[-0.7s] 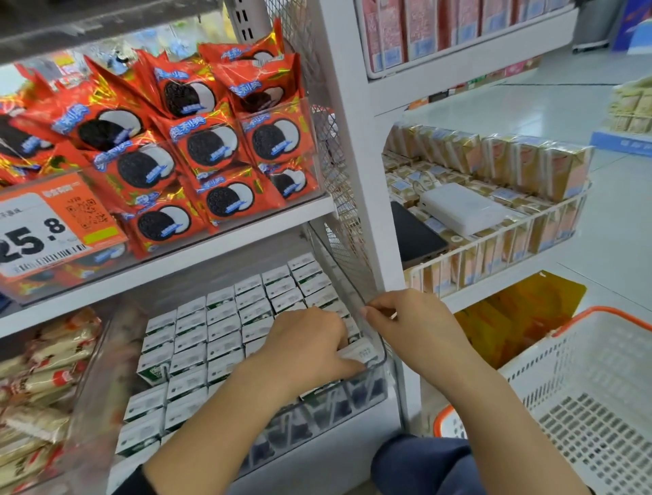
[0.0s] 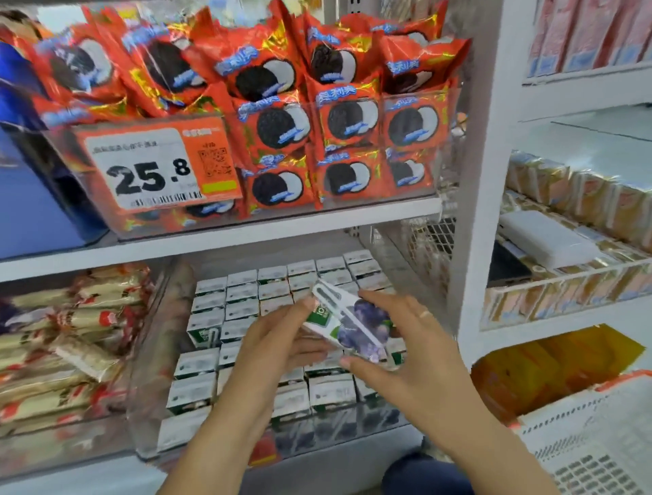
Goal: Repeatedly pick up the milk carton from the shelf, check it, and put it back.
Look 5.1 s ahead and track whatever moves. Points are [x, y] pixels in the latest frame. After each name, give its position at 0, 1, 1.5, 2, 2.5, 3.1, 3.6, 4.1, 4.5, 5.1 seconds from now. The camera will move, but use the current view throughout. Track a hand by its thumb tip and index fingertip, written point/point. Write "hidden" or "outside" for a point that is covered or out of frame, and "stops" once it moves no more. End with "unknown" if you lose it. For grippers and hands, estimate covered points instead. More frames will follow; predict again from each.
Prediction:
small white, green and purple drink carton: [349, 322] [351, 330] [351, 325] [350, 326] [328, 303] [344, 325] [359, 341] [366, 334] [342, 309] [342, 321]
left hand: [319, 298]/[331, 307] [336, 341]/[332, 314] [337, 335]/[332, 312] [346, 338]/[332, 310] [315, 332]/[309, 296] [340, 349]/[327, 315] [357, 364]/[364, 334] [367, 364]/[373, 340] [343, 348]/[344, 309] [333, 336]/[324, 314]
right hand: [335, 361]/[355, 293] [343, 355]/[349, 303] [342, 347]/[352, 292] [362, 343]/[354, 290] [370, 308]/[381, 267] [339, 350]/[355, 291] [337, 355]/[347, 299] [345, 348]/[360, 290] [354, 341]/[367, 300] [357, 330]/[360, 297]

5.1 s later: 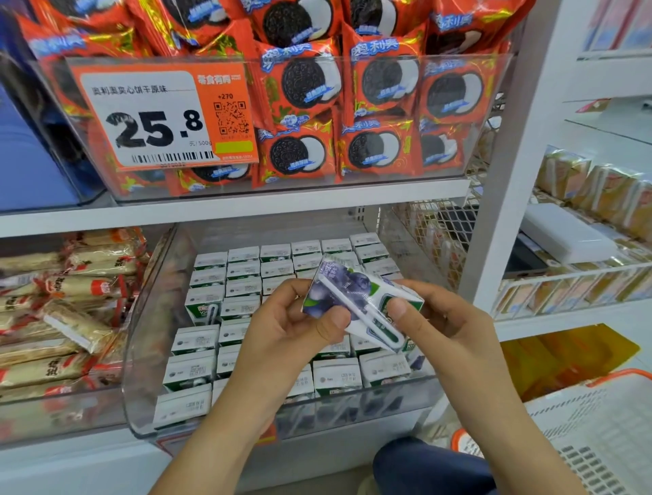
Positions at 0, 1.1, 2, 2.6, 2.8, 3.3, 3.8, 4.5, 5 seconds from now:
small white, green and purple drink carton: [361, 304] [347, 288] [452, 320] [417, 346] [413, 350] [364, 343] stops
clear plastic bin of drink cartons: [285, 332] [285, 332] [285, 332] [285, 332] [285, 332] [285, 332] [294, 333] [289, 300] [291, 302]
left hand: [348, 320]/[337, 296] [340, 336]/[319, 265] [380, 348]/[372, 300] [379, 348]/[371, 301] [354, 345]/[354, 308] [345, 343]/[354, 318] outside/[232, 456] [208, 414]/[231, 366] [224, 422]/[232, 387]
right hand: [380, 315]/[381, 280] [383, 332]/[386, 264] [454, 321]/[440, 273] [415, 348]/[389, 305] [431, 379]/[406, 339] [405, 388]/[401, 366] [390, 398]/[392, 384] [372, 346]/[375, 333] [371, 352]/[372, 340]

